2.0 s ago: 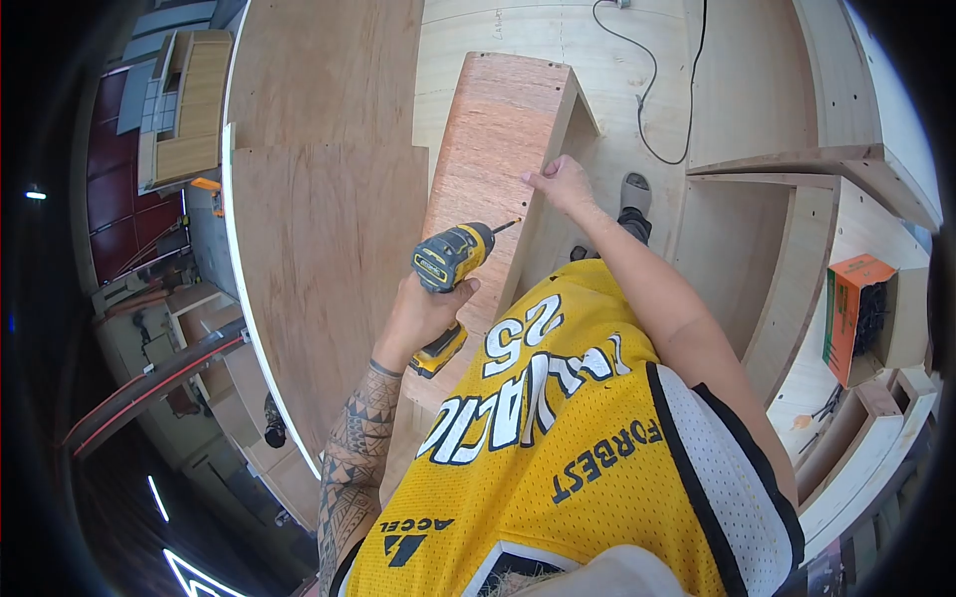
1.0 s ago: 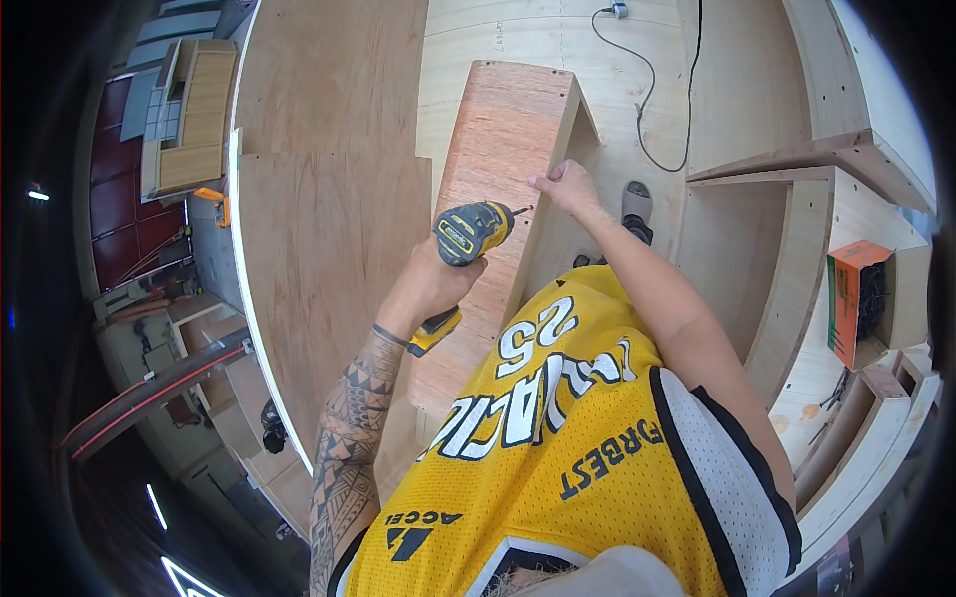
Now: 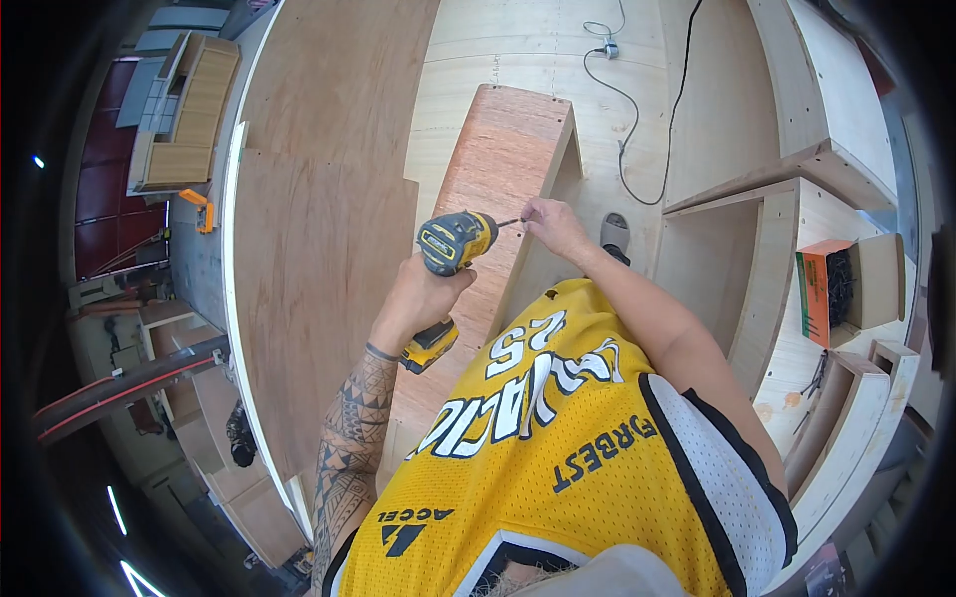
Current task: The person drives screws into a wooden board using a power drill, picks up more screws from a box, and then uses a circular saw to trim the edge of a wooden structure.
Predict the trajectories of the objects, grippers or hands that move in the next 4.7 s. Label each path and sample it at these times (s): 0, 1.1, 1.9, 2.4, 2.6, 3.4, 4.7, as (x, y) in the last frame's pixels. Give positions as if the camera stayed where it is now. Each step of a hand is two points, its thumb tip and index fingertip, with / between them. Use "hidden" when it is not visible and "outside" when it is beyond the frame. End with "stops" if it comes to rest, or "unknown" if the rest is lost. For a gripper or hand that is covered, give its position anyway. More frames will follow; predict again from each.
yellow and black cordless drill: (448, 263) (458, 255) (459, 240) (446, 243) (415, 273) (380, 285) (578, 166)
left hand: (468, 270)/(459, 257) (472, 265)/(464, 248) (471, 253)/(463, 240) (461, 257)/(452, 249) (435, 278)/(434, 264) (417, 278)/(421, 255) (596, 197)/(611, 155)
right hand: (526, 223)/(529, 213) (524, 224)/(528, 216) (522, 223)/(526, 214) (517, 218)/(515, 214) (538, 200)/(537, 193) (888, 389)/(906, 364) (868, 348)/(873, 318)

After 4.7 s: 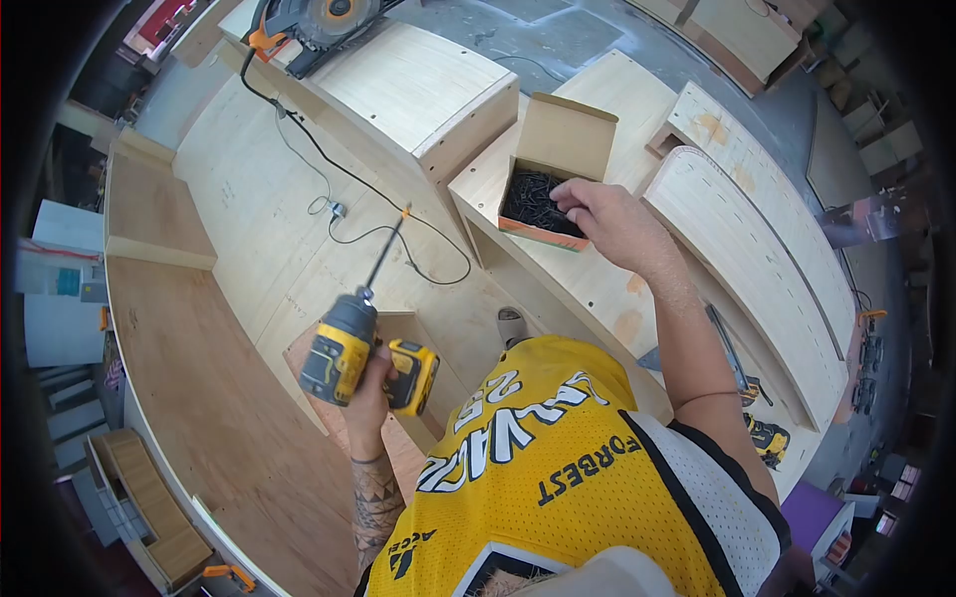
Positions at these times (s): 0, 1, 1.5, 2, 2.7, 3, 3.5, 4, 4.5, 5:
yellow and black cordless drill: (356, 358) (346, 30) (387, 54) (430, 85) stops
plywood box structure with a rounded corner: (385, 418) (385, 418) (385, 418) (385, 418) (406, 427) (414, 427) (411, 431) (412, 442) (431, 461) (400, 510)
left hand: (382, 348)/(371, 325) (394, 8)/(388, 2) unknown

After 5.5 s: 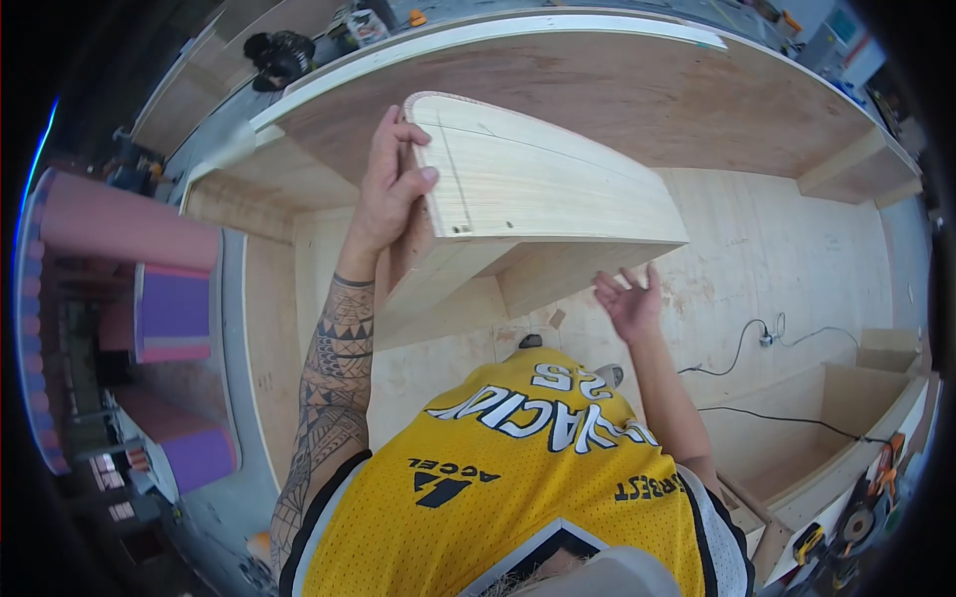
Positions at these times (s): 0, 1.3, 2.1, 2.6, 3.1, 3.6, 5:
plywood box structure with a rounded corner: (523, 209) (648, 248) (675, 237) (684, 229) (676, 210) (658, 215) (675, 202)
left hand: (427, 168)/(423, 133) (469, 190)/(488, 174) (551, 193)/(537, 178) (536, 187)/(513, 193) (488, 181)/(469, 190) (506, 329)/(494, 325) (630, 349)/(581, 362)
right hand: (650, 259)/(619, 263) (741, 252)/(727, 238) (762, 292)/(747, 300) (812, 248)/(819, 263) (806, 226)/(826, 225) (709, 176)/(707, 151) (709, 92)/(723, 86)

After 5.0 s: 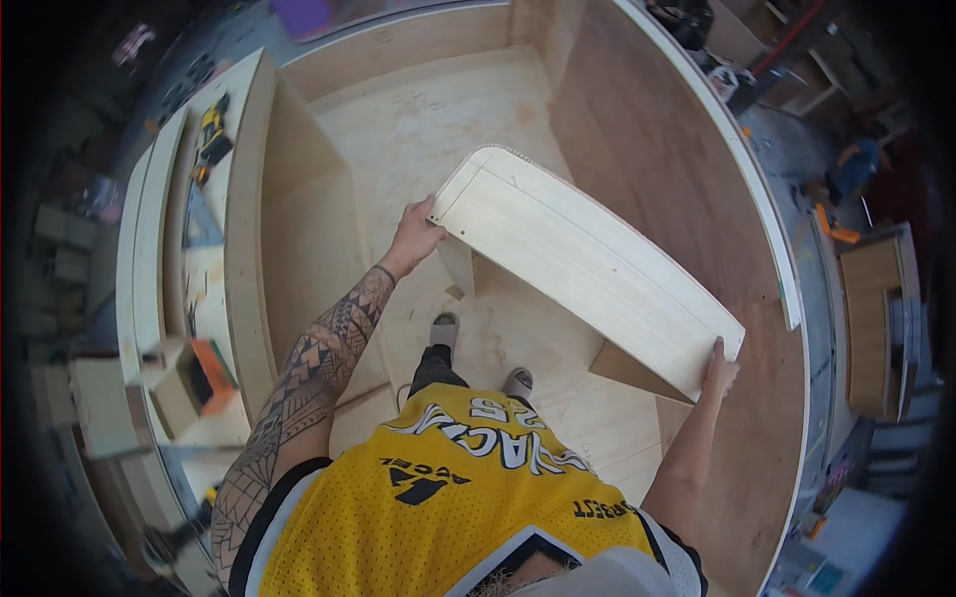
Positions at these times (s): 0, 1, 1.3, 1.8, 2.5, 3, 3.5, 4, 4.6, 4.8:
plywood box structure with a rounded corner: (590, 269) (547, 256) (556, 263) (563, 310) (587, 287) (591, 291) (579, 289) (567, 281) stops
orange and grey circular saw: outside outside outside outside outside (326, 348) (359, 269) (371, 255) stops
left hand: (447, 228)/(432, 195) outside outside outside outside (277, 427)/(267, 363) (316, 280)/(330, 245) (333, 243)/(340, 232) (343, 236)/(335, 251) (343, 236)/(334, 251)
right hand: (720, 338)/(732, 362) (694, 297)/(715, 325) (680, 282)/(704, 304) (552, 277)/(573, 249) (549, 310)/(535, 316) (577, 293)/(562, 290) (562, 317)/(549, 327) (580, 276)/(625, 271) unknown

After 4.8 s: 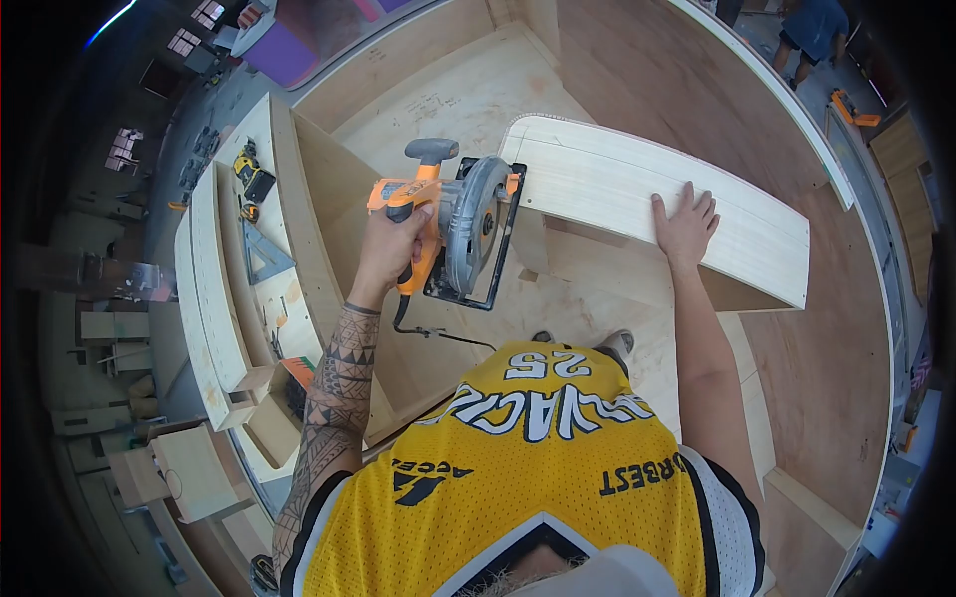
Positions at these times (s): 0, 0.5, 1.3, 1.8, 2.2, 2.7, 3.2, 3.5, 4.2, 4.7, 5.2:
orange and grey circular saw: (454, 224) (456, 221) (456, 221) (458, 221) (456, 219) (458, 212) (460, 205) stops
left hand: (430, 201)/(424, 219) (430, 204)/(426, 215) (428, 204)/(425, 215) (426, 201)/(424, 214) (427, 200)/(424, 211) (430, 191)/(428, 200) (433, 185)/(429, 193) (436, 181)/(431, 188) stops

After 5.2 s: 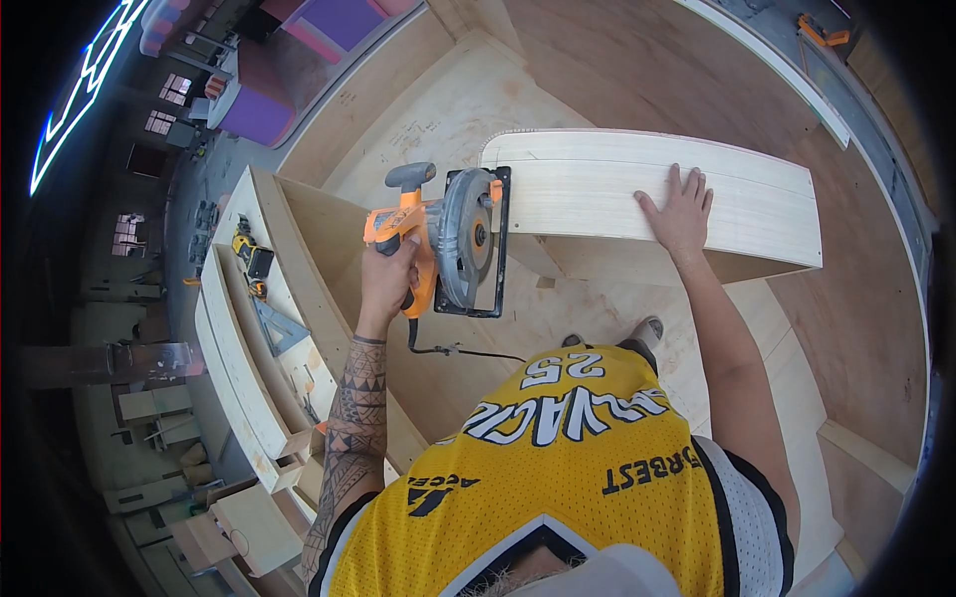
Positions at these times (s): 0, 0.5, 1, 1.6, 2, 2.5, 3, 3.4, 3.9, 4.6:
orange and grey circular saw: (447, 237) (445, 232) (443, 229) (443, 225) (444, 224) (443, 224) (444, 223) (444, 221) (446, 216) (449, 204)
left hand: (416, 233)/(414, 240) (413, 221)/(412, 224) (408, 210)/(411, 213) (412, 208)/(410, 217) (411, 208)/(409, 214) (411, 206)/(412, 215) (412, 206)/(413, 216) (414, 205)/(414, 216) (415, 203)/(414, 206) (418, 194)/(419, 197)

